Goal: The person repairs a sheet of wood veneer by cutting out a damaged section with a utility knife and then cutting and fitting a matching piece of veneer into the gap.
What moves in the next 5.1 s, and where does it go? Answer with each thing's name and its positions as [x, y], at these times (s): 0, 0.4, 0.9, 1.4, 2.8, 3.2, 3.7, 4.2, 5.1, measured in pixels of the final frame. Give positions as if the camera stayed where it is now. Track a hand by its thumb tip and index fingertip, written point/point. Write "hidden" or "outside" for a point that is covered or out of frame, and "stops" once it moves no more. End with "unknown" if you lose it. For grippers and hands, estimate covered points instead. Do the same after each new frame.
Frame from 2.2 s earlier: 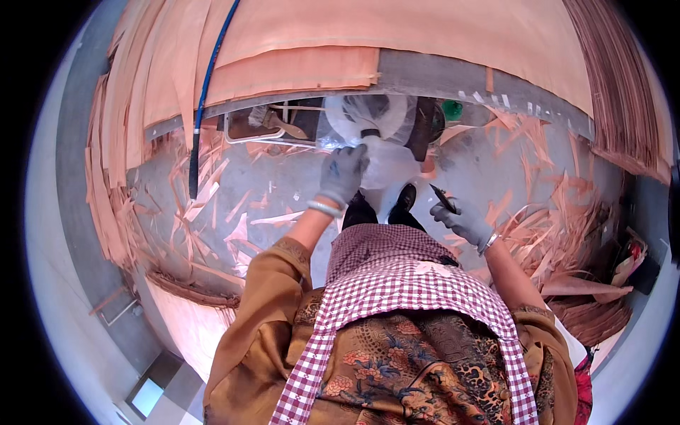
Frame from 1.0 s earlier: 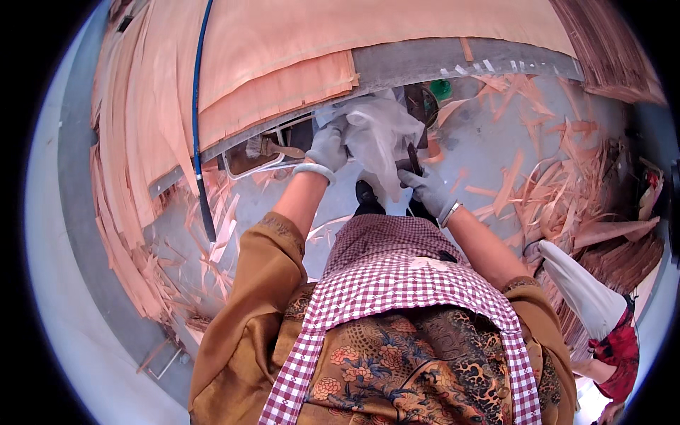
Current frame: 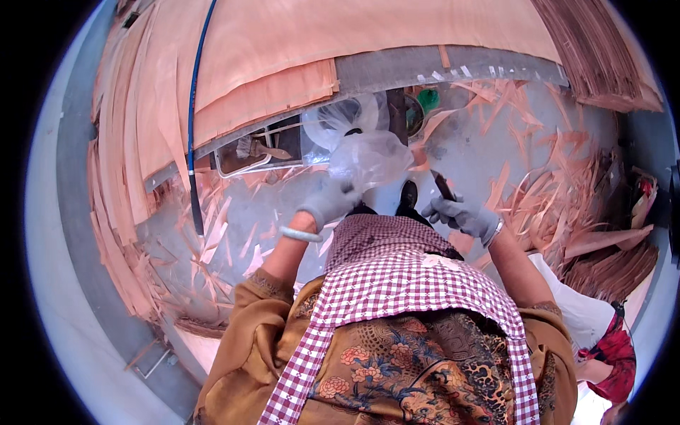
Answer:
black utility knife: [443, 186] [439, 193] [432, 186] [429, 170] [298, 155] [276, 149] [261, 155] [349, 156] [549, 184]
long white tape strip: [395, 184] [399, 190] [403, 197] [402, 178] [312, 185] [259, 150] [342, 141] hidden hidden
wooden-handled brush: [258, 148] [258, 148] [258, 148] [258, 148] [258, 148] [254, 155] [249, 163] [254, 150] hidden
left hand: [360, 194]/[354, 194] [360, 179]/[360, 177] [374, 177]/[376, 188] [397, 182]/[394, 183] [294, 195]/[297, 194] [247, 155]/[240, 149] [232, 159]/[224, 152] [264, 265]/[266, 265] [533, 194]/[530, 188]
right hand: [434, 200]/[428, 210] [432, 203]/[421, 214] [425, 200]/[416, 205] [424, 189]/[421, 195] [305, 164]/[298, 158] [279, 154]/[273, 146] [264, 158]/[265, 154] [273, 152]/[272, 146] [548, 196]/[539, 180]

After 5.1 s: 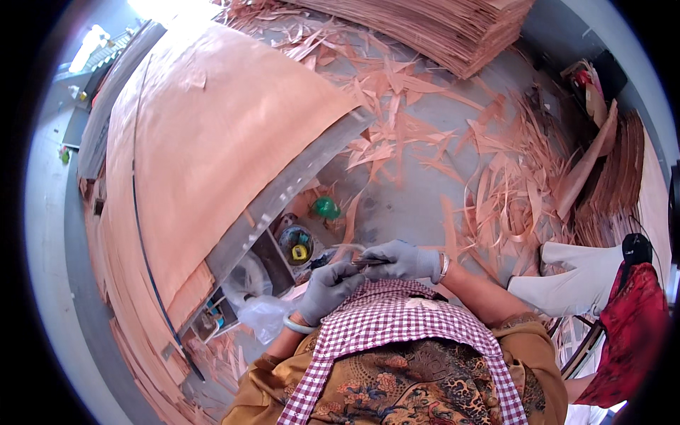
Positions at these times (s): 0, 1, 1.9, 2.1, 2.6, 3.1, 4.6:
black utility knife: [371, 261] [495, 55] [306, 14] [257, 16] [194, 87] [200, 92] [200, 72]
long white tape strip: hidden [418, 59] [305, 21] [262, 21] [222, 69] [222, 70] [220, 57]
left hand: [359, 281]/[358, 276] [354, 66]/[349, 71] [298, 31]/[296, 34] [266, 61]/[264, 64] [243, 74]/[238, 79] [215, 94]/[205, 101] [216, 87]/[203, 93]
right hand: [370, 277]/[358, 265] [501, 58]/[493, 53] [309, 14]/[306, 15] [260, 17]/[260, 20] [201, 84]/[202, 89] [207, 85]/[205, 93] [206, 69]/[208, 70]

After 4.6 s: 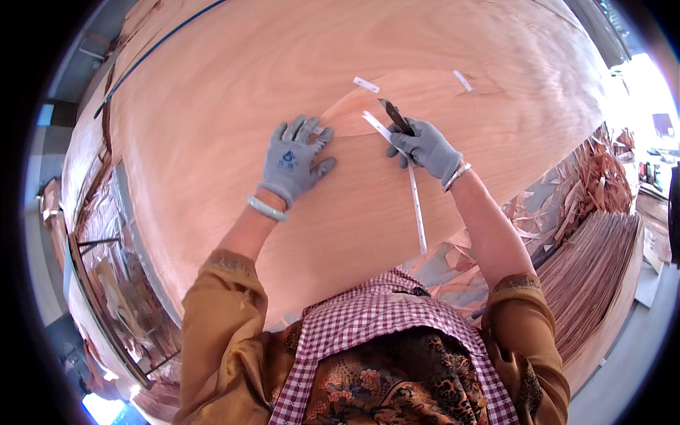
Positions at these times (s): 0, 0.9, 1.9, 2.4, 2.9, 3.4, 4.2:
black utility knife: [395, 118] [474, 94] [353, 121] [378, 188] [428, 169] [334, 277] [169, 312]
long white tape strip: [412, 175] [467, 175] [398, 179] [409, 233] [435, 225] [319, 288] [171, 357]
left hand: [327, 160]/[328, 128] [454, 116]/[458, 98] [321, 173]/[313, 148] [343, 162]/[344, 136] [407, 188]/[411, 163] [316, 297]/[327, 289] [159, 353]/[158, 349]
right hand: [391, 136]/[393, 140] [464, 107]/[468, 111] [355, 145]/[354, 143] [376, 206]/[375, 202] [422, 185]/[425, 186] [332, 294]/[325, 276] [175, 323]/[173, 315]

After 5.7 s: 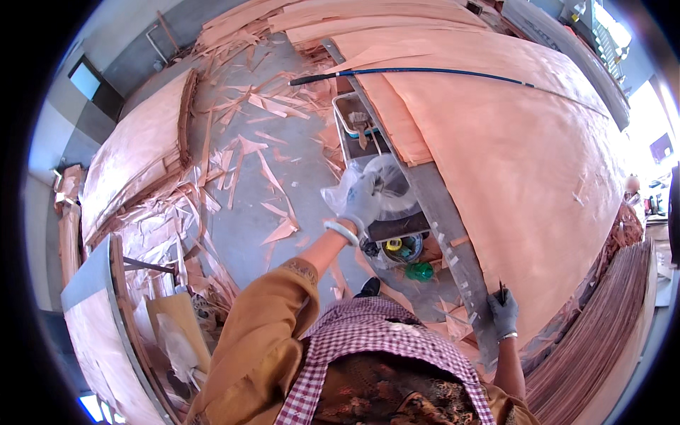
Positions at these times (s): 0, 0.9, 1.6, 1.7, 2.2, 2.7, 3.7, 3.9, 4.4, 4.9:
black utility knife: [501, 292] [445, 162] [451, 331] [446, 344] [398, 333] [363, 301] outside outside outside hidden
long blue rod with black grip: [478, 74] [462, 78] [558, 204] [559, 212] [506, 151] [426, 91] hidden hidden outside hidden
large wood veneer sheet: [526, 159] [526, 159] [533, 167] [538, 174] [544, 195] [542, 193] [525, 253] [537, 280] [568, 365] [579, 412]
left hand: [376, 189]/[380, 182] [355, 156]/[361, 159] [432, 79]/[426, 77] [454, 106]/[453, 103] [464, 159]/[464, 159] [458, 144]/[457, 131] [441, 366]/[440, 365] [463, 403]/[461, 401] outside outside
right hand: [490, 297]/[495, 299] [433, 151]/[434, 150] [442, 326]/[440, 324] [437, 336]/[435, 336] [391, 321]/[386, 322] [354, 290]/[356, 288] outside/[442, 424] outside outside unknown

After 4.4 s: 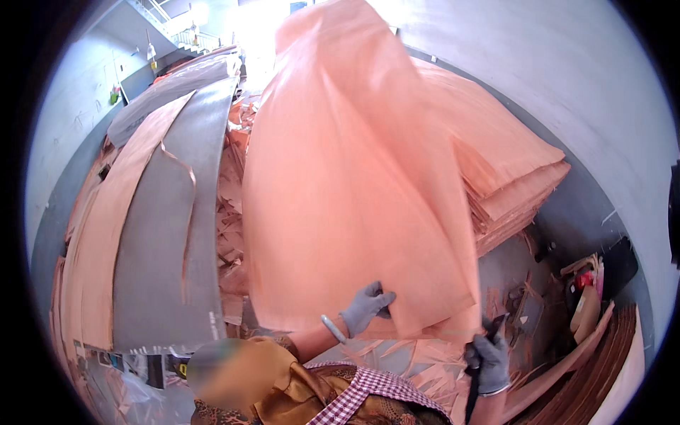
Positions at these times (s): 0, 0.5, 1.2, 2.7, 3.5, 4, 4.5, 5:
black utility knife: [494, 328] [586, 203] [562, 151] [553, 146] [551, 141] [549, 143] [548, 146] [552, 157]
long blue rod with black grip: [473, 393] [583, 244] [571, 183] [564, 169] [566, 166] [563, 163] [562, 169] [562, 172]
large wood veneer sheet: [356, 181] [467, 135] [471, 113] [464, 130] [458, 140] [450, 142] [460, 155] [474, 154]
left hand: [394, 292]/[397, 293] [460, 238]/[471, 249] [454, 181]/[454, 185] [484, 188]/[476, 188] [469, 185]/[471, 188] [478, 188]/[481, 191] [466, 193]/[464, 196] [471, 197]/[466, 202]
right hand: [478, 338]/[478, 322] [580, 209]/[575, 202] [561, 155]/[557, 154] [552, 150]/[552, 150] [550, 146]/[549, 145] [548, 147]/[546, 141] [547, 151]/[546, 151] [551, 160]/[551, 161]

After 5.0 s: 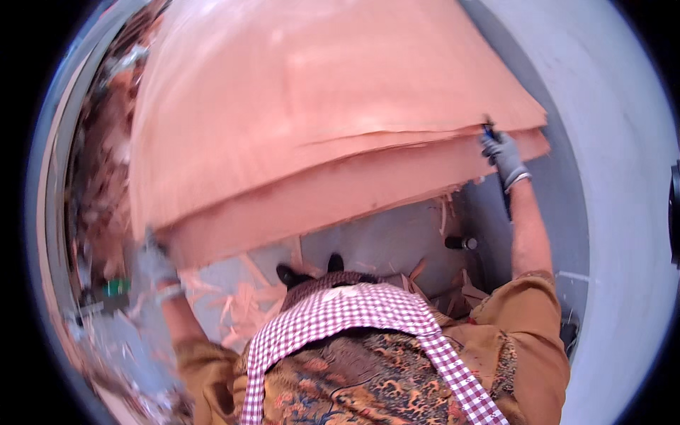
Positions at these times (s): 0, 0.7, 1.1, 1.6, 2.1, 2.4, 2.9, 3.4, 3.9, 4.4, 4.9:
black utility knife: [489, 127] [469, 138] [500, 128] [551, 216] [460, 100] [292, 69] outside outside outside outside [142, 120]
long blue rod with black grip: [500, 175] [461, 130] [491, 127] [482, 46] outside [221, 10] [249, 9] [251, 16] [248, 16] [243, 21] [221, 30]
large wood veneer sheet: [319, 80] [300, 40] [294, 44] [284, 42] stops
narrow veneer scrap: hidden hidden hidden outside outside outside outside outside outside outside [125, 115]
left hand: [157, 231]/[156, 235] [230, 207]/[237, 179] [228, 204]/[237, 177] [231, 207]/[238, 180] [251, 200]/[244, 168] [237, 165]/[244, 153] [238, 187]/[228, 175] [241, 191]/[230, 179] [238, 188]/[227, 177] [239, 189]/[226, 177] [232, 187]/[223, 170]
right hand: [483, 135]/[484, 137] [459, 148]/[465, 156] [489, 139]/[493, 143] [544, 223]/[544, 219] [442, 112]/[434, 116] [296, 87]/[293, 93] outside outside outside outside [151, 130]/[149, 130]

